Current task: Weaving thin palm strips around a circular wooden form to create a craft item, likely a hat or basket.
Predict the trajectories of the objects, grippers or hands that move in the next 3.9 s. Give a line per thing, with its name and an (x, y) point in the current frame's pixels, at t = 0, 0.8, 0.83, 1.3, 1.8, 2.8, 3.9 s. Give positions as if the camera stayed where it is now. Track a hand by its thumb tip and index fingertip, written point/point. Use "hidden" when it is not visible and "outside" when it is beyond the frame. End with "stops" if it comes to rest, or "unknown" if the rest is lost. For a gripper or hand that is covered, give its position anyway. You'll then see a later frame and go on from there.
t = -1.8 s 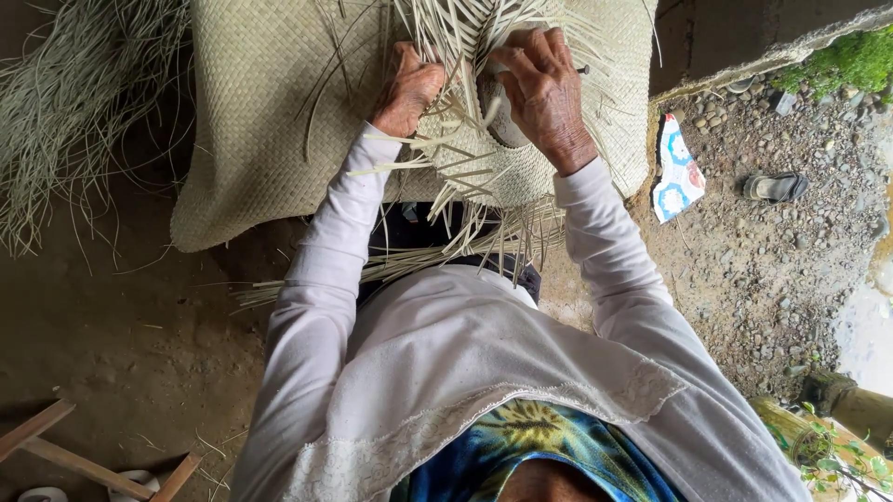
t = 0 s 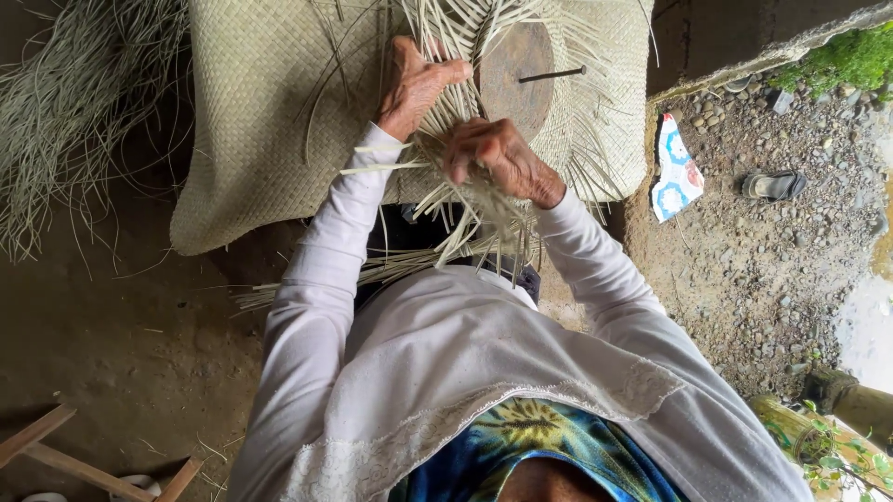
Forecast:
partly woven palm-strip hat: (469, 89) (473, 88) (472, 88) (458, 100) stops
left hand: (471, 65)/(408, 39) (395, 44)/(392, 44) (385, 50)/(381, 51) (397, 105)/(414, 100) (401, 142)/(385, 123) (409, 135)/(412, 133) (399, 126)/(407, 126)
right hand: (493, 157)/(469, 170) (439, 89)/(438, 84) (430, 94)/(427, 91) (371, 181)/(372, 175) (432, 121)/(416, 122) (433, 113)/(428, 75) (398, 130)/(402, 118)

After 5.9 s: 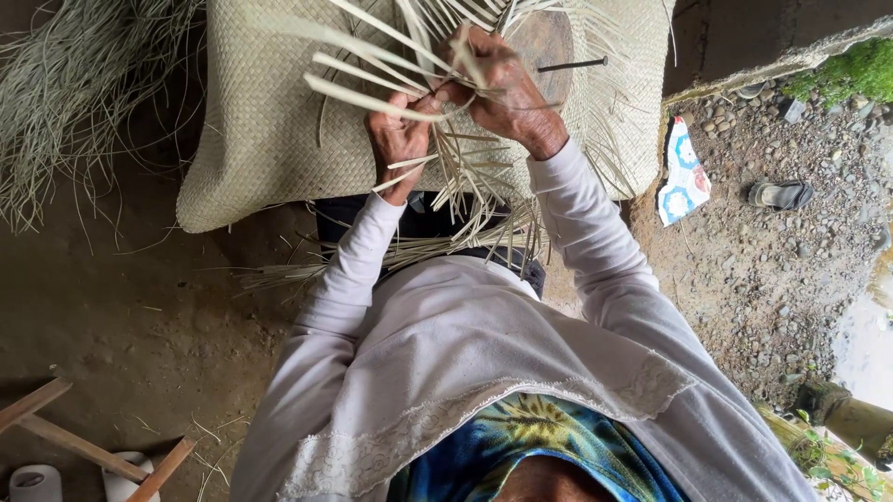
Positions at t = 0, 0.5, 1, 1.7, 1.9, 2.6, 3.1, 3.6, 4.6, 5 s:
left hand: (423, 99)/(431, 95) (446, 97)/(441, 105) (448, 88)/(451, 79) (451, 88)/(459, 83) (449, 99)/(445, 80) (445, 88)/(446, 87) (451, 94)/(444, 72) (448, 86)/(444, 73) (444, 80)/(414, 73) (438, 80)/(438, 92)
right hand: (442, 85)/(435, 72) (463, 68)/(459, 65) (475, 62)/(453, 59) (443, 86)/(449, 88) (448, 92)/(457, 73) (442, 71)/(487, 67) (450, 50)/(470, 52) (466, 53)/(463, 48) (461, 77)/(463, 82) (451, 60)/(468, 38)

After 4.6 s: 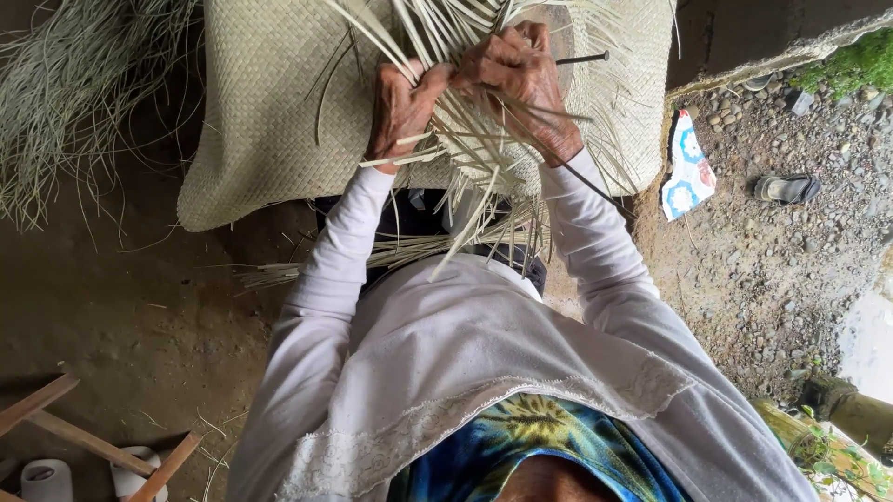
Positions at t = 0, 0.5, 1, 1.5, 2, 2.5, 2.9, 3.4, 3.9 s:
left hand: (441, 75)/(411, 69) (434, 75)/(434, 87) (460, 80)/(429, 65) (456, 70)/(421, 64) (452, 70)/(446, 56) (449, 59)/(459, 63) (427, 69)/(461, 68) (464, 75)/(422, 57) (461, 57)/(436, 49)
right hand: (456, 72)/(457, 77) (444, 55)/(461, 32) (476, 50)/(471, 57) (473, 53)/(477, 61) (462, 43)/(480, 44) (464, 30)/(476, 30) (468, 52)/(481, 42) (471, 51)/(476, 57) (475, 67)/(483, 67)

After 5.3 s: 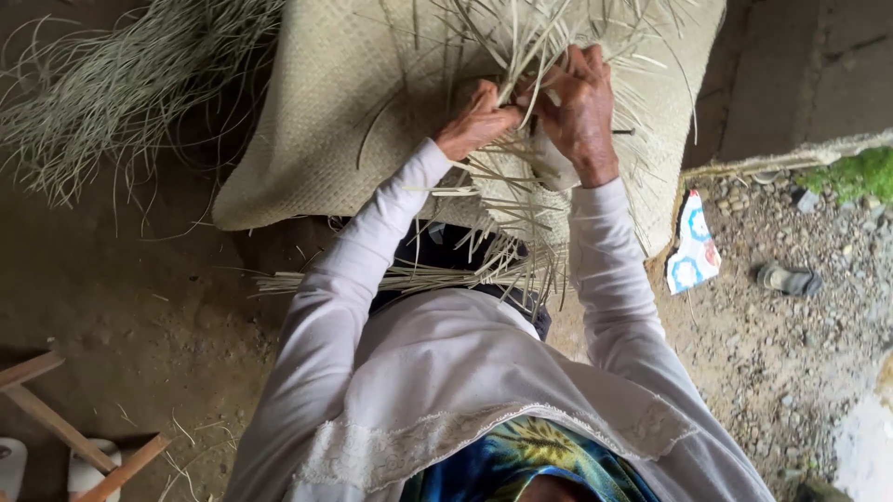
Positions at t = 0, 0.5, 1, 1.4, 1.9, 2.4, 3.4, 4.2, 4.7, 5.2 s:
left hand: (509, 118)/(504, 117) (495, 107)/(496, 90) (502, 106)/(477, 83) (513, 102)/(470, 70) (497, 108)/(488, 84) (516, 92)/(468, 67) (493, 70)/(497, 79) (519, 96)/(484, 70) (518, 96)/(481, 75) (467, 83)/(476, 86)
right hand: (533, 90)/(537, 87) (519, 98)/(520, 94) (514, 66)/(527, 66) (520, 87)/(520, 75) (538, 88)/(539, 88) (593, 116)/(567, 120) unknown

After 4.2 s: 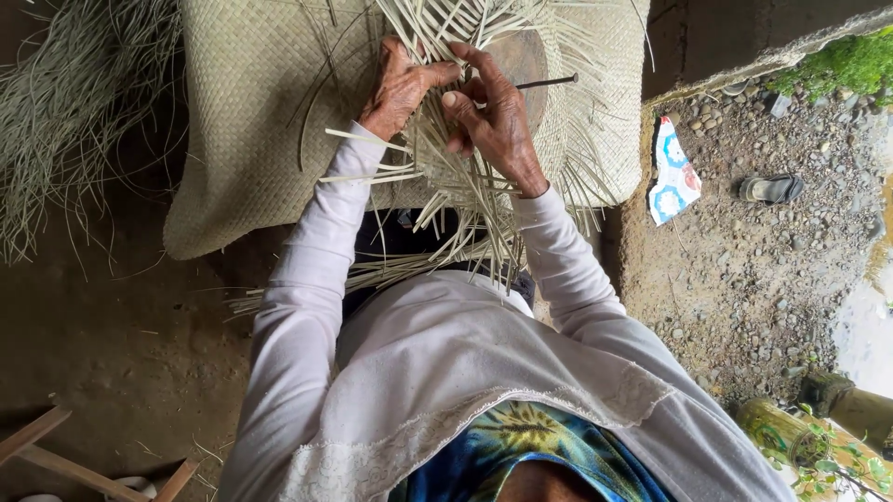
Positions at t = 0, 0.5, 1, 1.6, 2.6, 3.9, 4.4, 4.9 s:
partly woven palm-strip hat: (462, 98) (461, 98) (460, 97) (447, 112) stops
left hand: (458, 70)/(416, 47) (456, 69)/(415, 53) (405, 63)/(415, 64) (405, 130)/(421, 116) (400, 131)/(406, 140) (400, 131)/(397, 136) (391, 135)/(385, 135) (401, 123)/(408, 131)
right hand: (446, 94)/(455, 48) (446, 82)/(460, 84) (417, 84)/(417, 83) (350, 183)/(351, 176) (385, 99)/(355, 55) (400, 120)/(409, 88) (426, 143)/(392, 106) (402, 129)/(403, 130)

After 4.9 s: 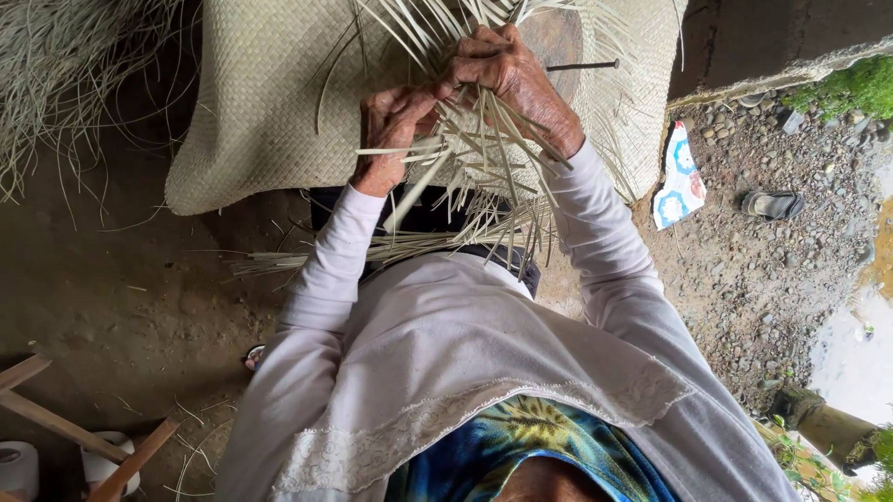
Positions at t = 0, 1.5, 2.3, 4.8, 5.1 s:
left hand: (435, 91)/(439, 102) (371, 77)/(401, 72) (460, 78)/(449, 85) (465, 60)/(481, 59) (467, 64)/(455, 65)
right hand: (439, 96)/(438, 98) (436, 78)/(437, 67) (471, 56)/(474, 43) (494, 49)/(490, 59) (482, 32)/(499, 24)

